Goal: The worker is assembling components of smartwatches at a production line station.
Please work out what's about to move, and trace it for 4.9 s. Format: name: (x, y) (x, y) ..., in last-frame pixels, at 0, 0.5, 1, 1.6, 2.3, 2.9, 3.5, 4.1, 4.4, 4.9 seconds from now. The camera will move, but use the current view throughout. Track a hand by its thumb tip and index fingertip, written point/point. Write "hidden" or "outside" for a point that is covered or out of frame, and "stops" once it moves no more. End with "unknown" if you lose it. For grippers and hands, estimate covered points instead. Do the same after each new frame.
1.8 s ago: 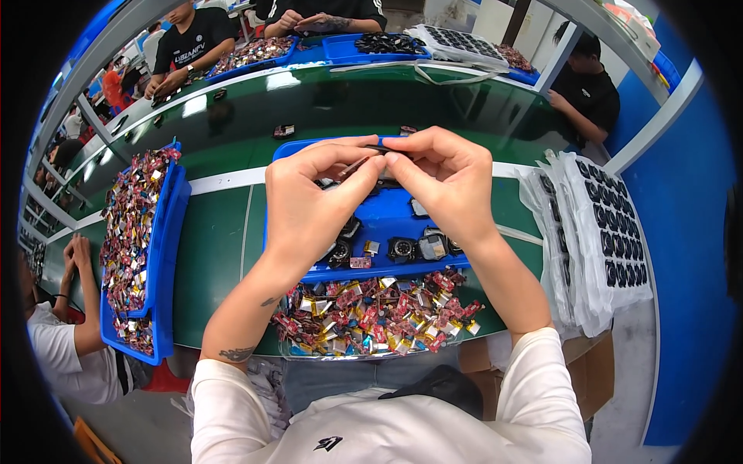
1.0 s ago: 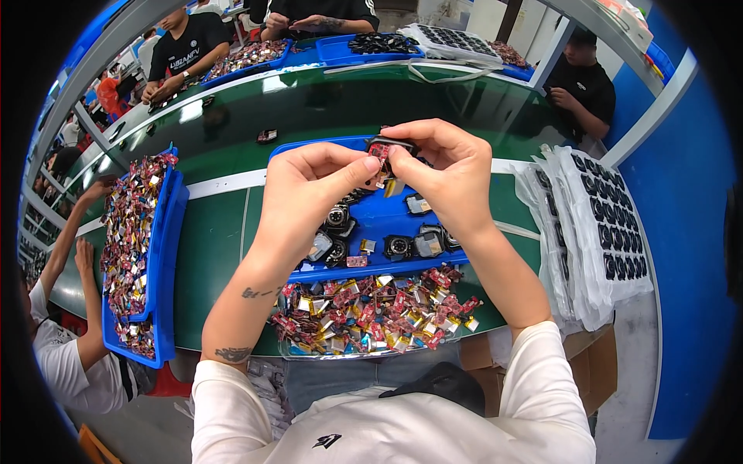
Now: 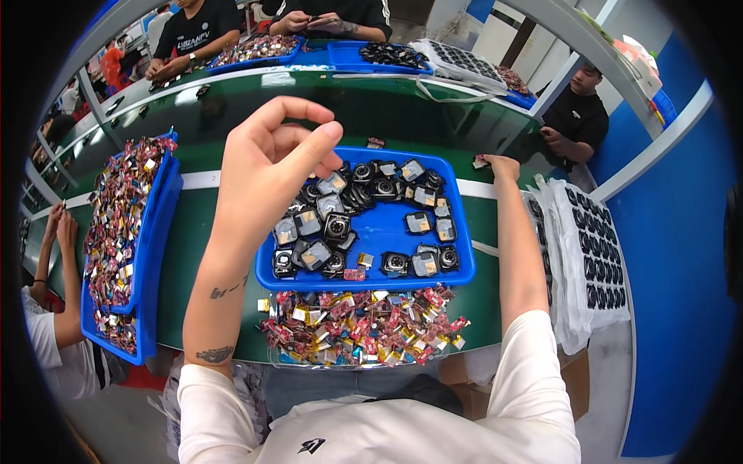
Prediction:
black smartwatch case: (479, 161) (434, 161) stops
red circuit board with battery: (478, 161) (434, 160) stops
red circuit board with battery: (354, 274) (354, 274) (353, 272) (385, 180) (386, 195) (383, 196) (377, 190) (368, 214) (375, 223) (375, 228)
black smartwatch case: (425, 196) (425, 196) (425, 196) (425, 196) (425, 196) (425, 196) (425, 196) (421, 226) (401, 221) (396, 236)
left hand: (338, 126)/(329, 121) (345, 139)/(343, 127) (376, 178)/(379, 173) (357, 181)/(382, 168) (374, 199)/(369, 191) (378, 196)/(372, 189) (374, 178)/(370, 176) (379, 181)/(371, 188) (386, 227)/(379, 226) (381, 229)/(374, 227)
right hand: (485, 154)/(488, 158) (438, 205)/(420, 191) (374, 270)/(355, 265) (386, 167)/(370, 150) (393, 187)/(392, 177) (401, 179)/(398, 179) (409, 158)/(411, 169) (410, 233)/(414, 219) (396, 231)/(389, 207) (394, 239)/(384, 220)

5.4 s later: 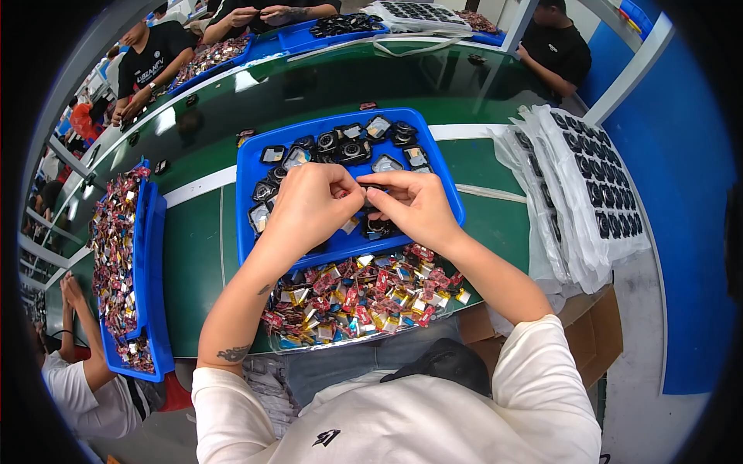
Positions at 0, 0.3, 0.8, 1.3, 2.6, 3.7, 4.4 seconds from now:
red circuit board with battery: (344, 194) (368, 181) (378, 180) (400, 112) (412, 110) stops
black smartwatch case: (371, 193) (384, 180) (388, 174) (403, 109) (415, 110) stops
red circuit board with battery: hidden hidden hidden hidden hidden (317, 147) (329, 134)
left hand: (356, 192)/(347, 194) (357, 182)/(351, 171) (371, 182)/(365, 184) (338, 154)/(324, 160) (335, 167)/(323, 167) (312, 145)/(300, 108) (318, 149)/(328, 124)
right hand: (369, 192)/(359, 175) (386, 172)/(381, 162) (384, 178)/(382, 165) (410, 108)/(409, 106) (379, 249)/(357, 252) (335, 142)/(322, 127) (342, 106)/(340, 80)

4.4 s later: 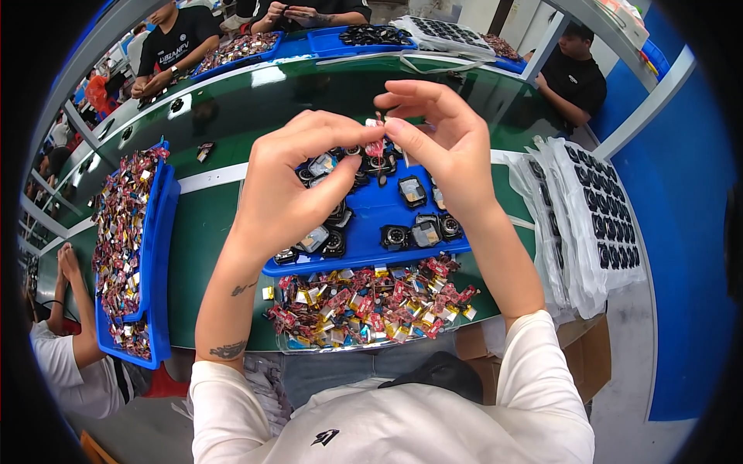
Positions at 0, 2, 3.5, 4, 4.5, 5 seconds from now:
red circuit board with battery: (375, 145) (379, 169) (374, 148) (326, 191) (295, 189) (333, 148)
black smartwatch case: hidden hidden hidden hidden (405, 188) (383, 139)
left hand: (363, 158)/(376, 136) (370, 168)/(375, 168) (362, 142)/(360, 137) (311, 177)/(326, 181) (268, 177)/(280, 182) (330, 129)/(339, 135)
right hand: (391, 121)/(390, 95) (398, 154)/(391, 163) (389, 137)/(382, 143) (384, 158)/(390, 163) (413, 194)/(409, 173) (376, 148)/(372, 137)

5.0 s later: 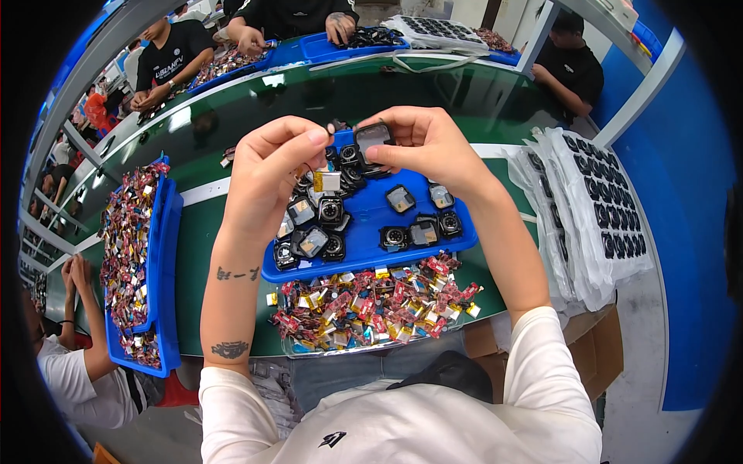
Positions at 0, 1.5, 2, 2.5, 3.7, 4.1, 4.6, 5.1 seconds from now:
red circuit board with battery: (322, 154) (323, 170) (324, 169) (343, 151) (354, 150) (352, 149) (362, 148) (359, 148)
black smartwatch case: (374, 142) (361, 171) (360, 173) (368, 155) (374, 151) (371, 149) (381, 145) (373, 147)
left hand: (317, 135)/(327, 141) (346, 164)/(337, 167) (349, 161)/(344, 165) (343, 152)/(336, 151) (355, 161)/(347, 158) (353, 160)/(343, 157) (355, 160)/(352, 155) (352, 155)/(336, 144)
right hand: (367, 151)/(363, 140) (364, 175)/(342, 152) (366, 168)/(346, 149) (376, 140)/(353, 124) (374, 141)/(360, 121) (374, 140)/(358, 117) (382, 135)/(364, 113) (370, 155)/(358, 132)

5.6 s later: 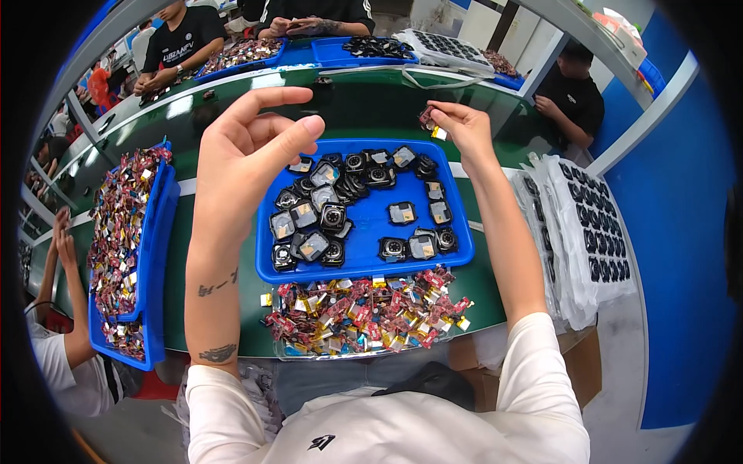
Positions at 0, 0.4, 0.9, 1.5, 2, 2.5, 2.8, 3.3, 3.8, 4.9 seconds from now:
red circuit board with battery: (427, 119) (422, 135) (406, 134) (364, 133) stops
black smartwatch case: (431, 116) (427, 135) (410, 134) (367, 134) stops
red circuit board with battery: hidden hidden hidden (356, 299) (357, 195) (345, 176) (347, 181) (347, 161) (365, 176) (338, 167)
black smartwatch case: (402, 213) (402, 213) (402, 213) (402, 213) (402, 213) (402, 213) (402, 213) (402, 213) (402, 213) (381, 174)
left hand: (320, 124)/(312, 99) (337, 120)/(334, 108) (329, 112)/(328, 162) (366, 166)/(354, 182) (365, 190)/(364, 184) (376, 189)/(362, 181) (379, 193)/(376, 178) (364, 172)/(365, 162) (378, 178)/(377, 177) (361, 169)/(358, 165)
right hand: (431, 110)/(427, 101) (421, 130)/(423, 129) (389, 290)/(396, 280) (378, 294)/(383, 287) (400, 194)/(400, 190) (405, 184)/(398, 170) (405, 182)/(396, 160) (399, 171)/(394, 152) (391, 177)/(398, 165) (378, 173)/(368, 155)

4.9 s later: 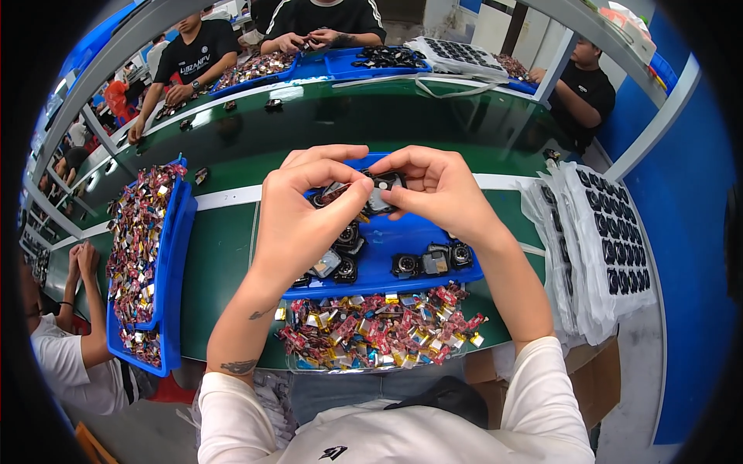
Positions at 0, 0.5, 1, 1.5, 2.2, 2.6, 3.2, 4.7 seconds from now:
red circuit board with battery: (337, 189) (338, 192) (344, 196) (383, 176) (393, 149) (434, 144) (408, 162) (408, 162)
black smartwatch case: (384, 193) (383, 188) (380, 184) (404, 173) (398, 146) (440, 144) (412, 163) (412, 163)
left hand: (365, 187)/(363, 183) (360, 183)/(359, 182) (366, 184)/(366, 179) (375, 192)/(369, 189) (350, 160)/(341, 152) (326, 144)/(323, 169) (346, 155)/(330, 161) (392, 224)/(409, 211)
right hand: (384, 189)/(374, 171) (377, 187)/(365, 166) (382, 181)/(370, 166) (402, 165)/(400, 150) (407, 142)/(402, 133) (435, 142)/(437, 141) (431, 271)/(431, 260) (430, 219)/(441, 196)

